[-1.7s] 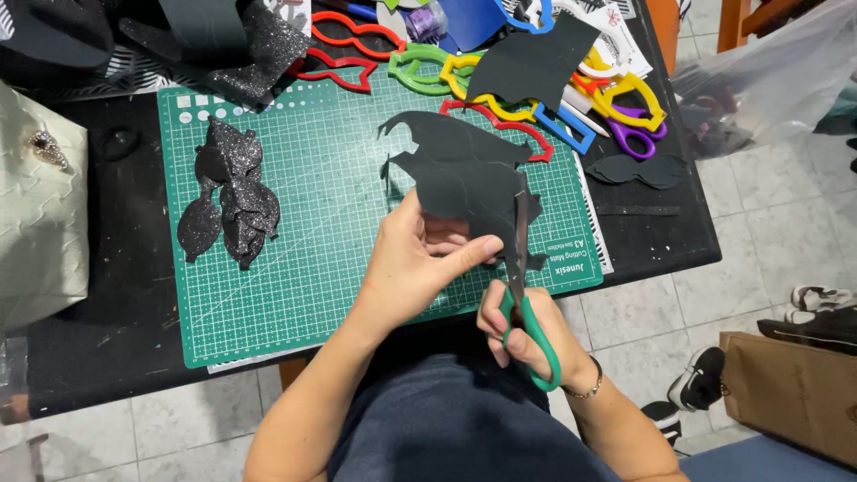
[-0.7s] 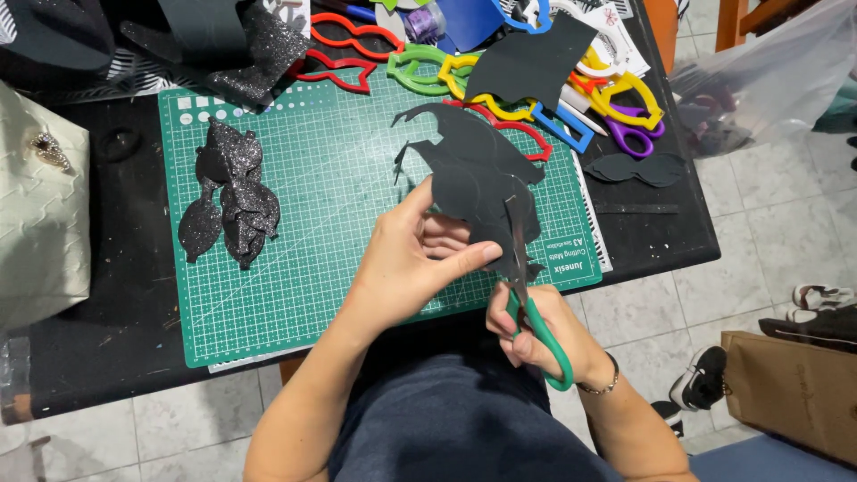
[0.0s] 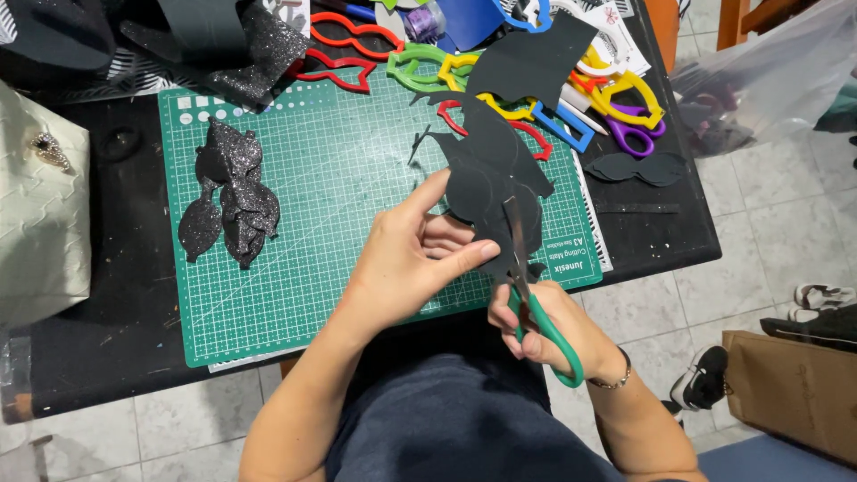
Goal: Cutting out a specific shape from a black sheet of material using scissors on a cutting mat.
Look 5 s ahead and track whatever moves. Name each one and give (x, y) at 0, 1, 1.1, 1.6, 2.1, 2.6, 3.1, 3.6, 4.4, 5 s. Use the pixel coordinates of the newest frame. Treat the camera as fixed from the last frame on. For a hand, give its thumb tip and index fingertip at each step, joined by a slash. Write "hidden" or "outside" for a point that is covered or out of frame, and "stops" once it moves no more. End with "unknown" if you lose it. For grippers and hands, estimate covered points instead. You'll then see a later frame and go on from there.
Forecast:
green-handled scissors: (526, 297) (535, 295) (537, 296) (539, 295) (541, 296) (544, 298) (531, 297) (511, 312) (501, 320) (506, 329)
black sheet with traced outlines: (495, 181) (516, 189) (517, 191) (527, 200) (532, 208) (535, 209) (518, 211) (508, 221) (505, 219) (501, 216)
left hand: (488, 249)/(471, 169) (496, 257)/(486, 172) (495, 259)/(487, 174) (495, 265)/(497, 179) (501, 273)/(511, 186) (501, 278)/(513, 182) (499, 264)/(487, 164) (490, 259)/(478, 237) (486, 249)/(484, 257) (487, 265)/(485, 277)
right hand: (523, 350)/(511, 333) (538, 342)/(536, 331) (539, 342)/(539, 332) (547, 352)/(549, 336) (557, 352)/(549, 330) (548, 353)/(559, 333) (536, 351)/(541, 335) (490, 351)/(501, 345) (499, 357)/(486, 353) (498, 356)/(484, 345)

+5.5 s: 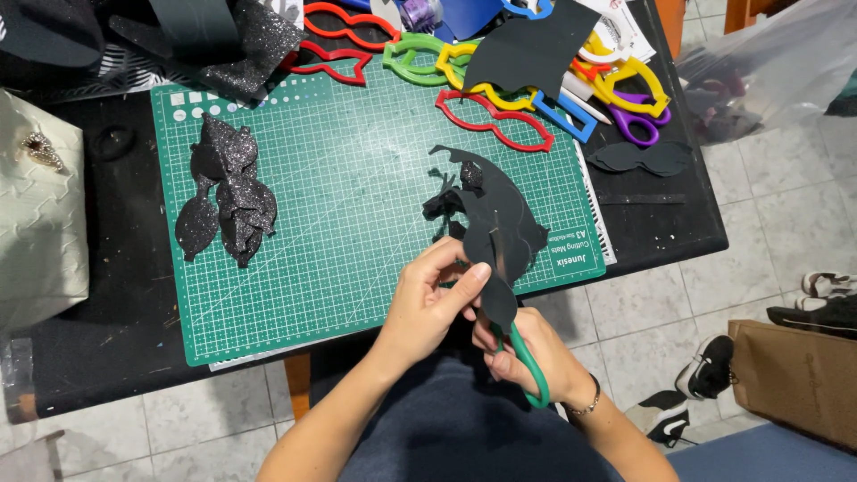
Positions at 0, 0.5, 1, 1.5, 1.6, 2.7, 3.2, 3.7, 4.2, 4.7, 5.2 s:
green-handled scissors: (509, 332) (513, 333) (519, 333) (522, 343) (523, 343) (514, 312) (518, 320) (532, 335) (543, 341) (530, 312) (522, 307)
black sheet with traced outlines: (501, 218) (503, 217) (500, 212) (499, 216) (499, 215) (494, 216) (505, 220) (510, 219) (520, 216) (525, 226) (538, 229)
left hand: (487, 270)/(490, 274) (488, 269)/(492, 273) (485, 248)/(467, 267) (489, 254)/(478, 272) (488, 255)/(480, 271) (490, 258)/(486, 277) (499, 261)/(492, 280) (496, 258)/(470, 279) (500, 263)/(481, 282) (492, 261)/(478, 280) (498, 260)/(493, 280)
right hand: (491, 358)/(498, 352) (496, 355)/(506, 357) (528, 370)/(497, 356) (513, 365)/(498, 345) (510, 364)/(499, 346) (509, 352)/(492, 343) (522, 357)/(493, 343) (523, 354)/(512, 344) (534, 357)/(517, 344) (519, 350)/(518, 359) (523, 358)/(506, 360)

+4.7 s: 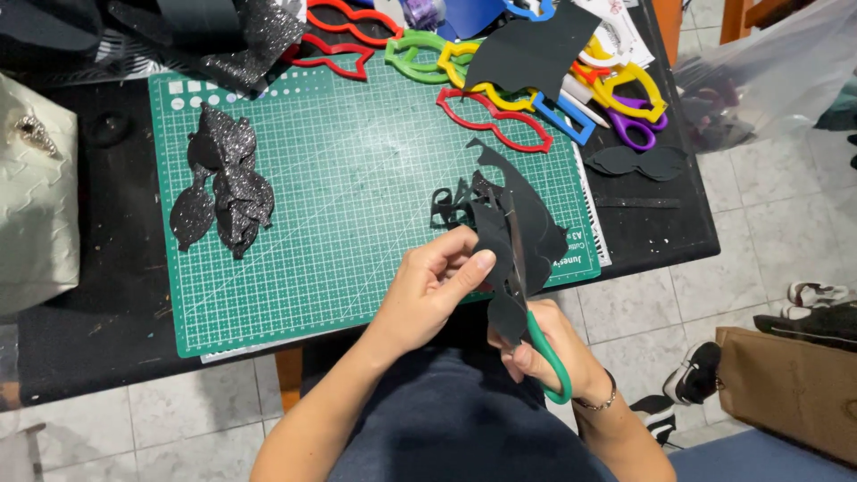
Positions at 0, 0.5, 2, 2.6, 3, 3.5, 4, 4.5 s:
green-handled scissors: (528, 311) (520, 305) (508, 301) (514, 298) (518, 302) (524, 305) stops
black sheet with traced outlines: (525, 225) (539, 228) (530, 226) (542, 244) (544, 247) (547, 254) (540, 252) (540, 237)
left hand: (492, 259)/(476, 278) (497, 257)/(492, 278) (481, 233)/(483, 234) (487, 253)/(490, 259) (489, 257)/(489, 264) (485, 256)/(487, 268) (497, 247)/(497, 255) (506, 258)/(504, 271)
right hand: (516, 348)/(514, 357) (521, 355)/(502, 358) (505, 347)/(498, 339) (514, 345)/(499, 332) (513, 347)/(508, 339) (505, 355)/(519, 347) (506, 358)/(515, 351) (507, 349)/(486, 338)

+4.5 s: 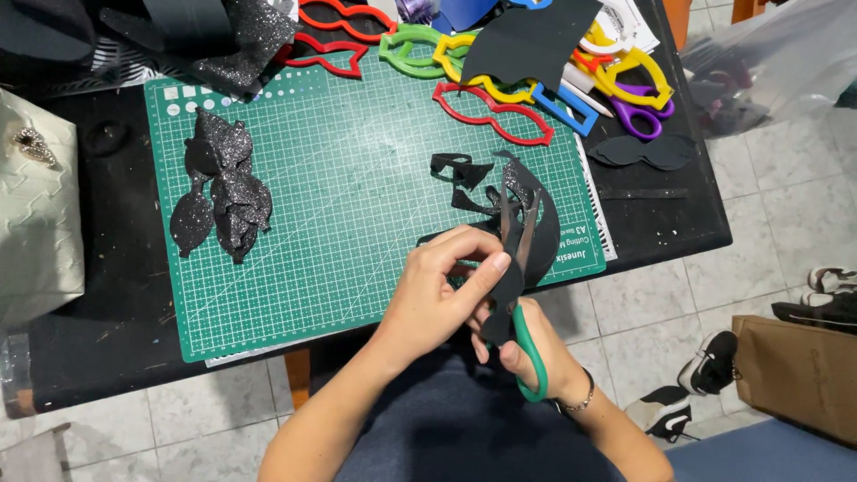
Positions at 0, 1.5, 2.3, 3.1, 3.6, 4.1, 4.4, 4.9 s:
green-handled scissors: (518, 308) (534, 279) (548, 260) (584, 270) (592, 243) (573, 224) (602, 183) (520, 335)
black sheet with traced outlines: (538, 233) (548, 243) (472, 220) (472, 220) (472, 220) (478, 219) (451, 209) (442, 186)
black bow-shaped cutout: (503, 292) (478, 254) (408, 254) (186, 166) (190, 153) stops
left hand: (502, 257)/(501, 269) (481, 240)/(474, 240) (406, 240)/(403, 220) (263, 219)/(255, 205) (437, 238)/(434, 233) (475, 264)/(474, 266) (487, 237)/(480, 269) (485, 192)/(487, 251)
right hand: (503, 350)/(485, 337) (520, 336)/(549, 317) (519, 305)/(547, 302) (542, 302)/(565, 312) (529, 258)/(556, 271) (512, 255)/(543, 262) (531, 209)/(560, 219) (513, 386)/(498, 364)

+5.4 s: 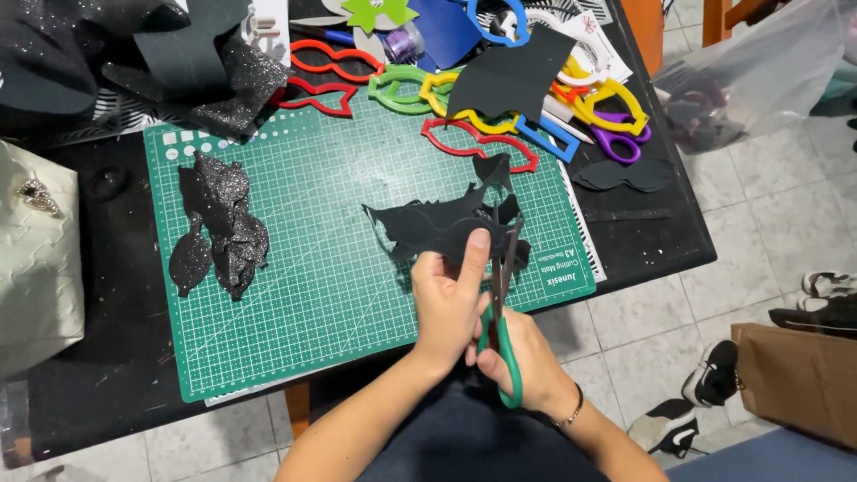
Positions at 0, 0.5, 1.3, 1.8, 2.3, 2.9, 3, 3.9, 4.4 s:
green-handled scissors: (498, 311) (502, 303) (510, 301) (524, 310) (526, 317) (527, 318) (526, 319) (520, 321) (517, 317)
black sheet with traced outlines: (442, 226) (443, 238) (451, 234) (452, 213) (459, 220) (459, 220) (460, 221) (464, 234) (455, 240)
left hand: (481, 234)/(468, 286) (485, 244)/(482, 292) (499, 253)/(494, 275) (483, 261)/(475, 280) (482, 277)/(446, 296) (482, 279)/(441, 300) (483, 280)/(442, 304) (504, 270)/(479, 303) (505, 282)/(489, 317)
right hand: (484, 356)/(476, 349) (482, 349)/(486, 337) (486, 339)/(488, 341) (520, 370)/(517, 358) (535, 393)/(517, 353) (521, 385)/(522, 354) (520, 387)/(524, 356) (524, 385)/(495, 358) (525, 387)/(467, 344)

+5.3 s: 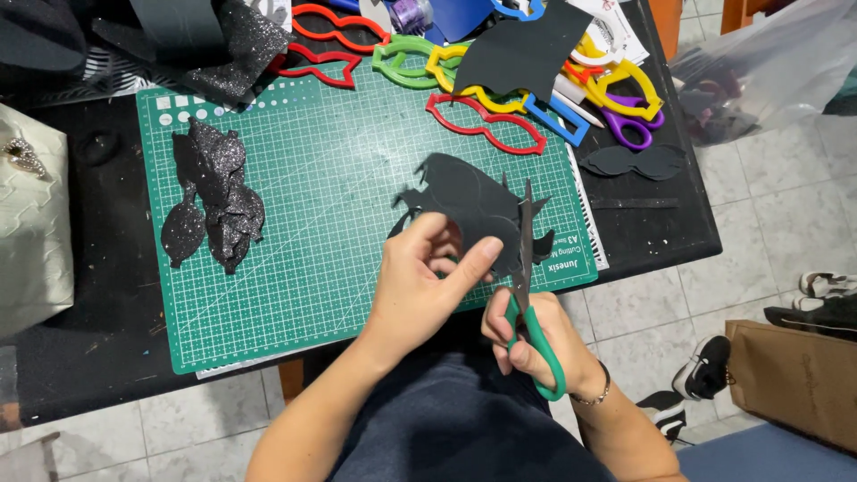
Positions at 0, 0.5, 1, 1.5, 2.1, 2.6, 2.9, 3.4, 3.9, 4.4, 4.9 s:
green-handled scissors: (522, 297) (527, 293) (529, 296) (532, 294) (536, 299) (536, 298) (539, 300) (542, 303) (544, 299) (549, 301) (551, 303)
black sheet with traced outlines: (474, 204) (462, 196) (471, 198) (488, 197) (494, 196) (509, 202) (514, 204) (517, 207) (527, 211) (531, 217) (533, 218)
left hand: (485, 250)/(472, 252) (491, 250)/(465, 230) (481, 255)/(456, 228) (507, 254)/(463, 175) (507, 258)/(472, 162) (511, 262)/(495, 166) (511, 264)/(502, 170) (509, 263)/(503, 161) (513, 269)/(518, 162) (514, 273)/(521, 171) (507, 254)/(509, 181)
right hand: (512, 357)/(503, 345) (533, 353)/(497, 324) (522, 356)/(515, 343) (534, 366)/(502, 324) (526, 353)/(524, 339) (537, 361)/(520, 333) (534, 357)/(529, 338) (546, 366)/(542, 342) (554, 362)/(545, 335) (552, 365)/(561, 339) (546, 361)/(561, 339)

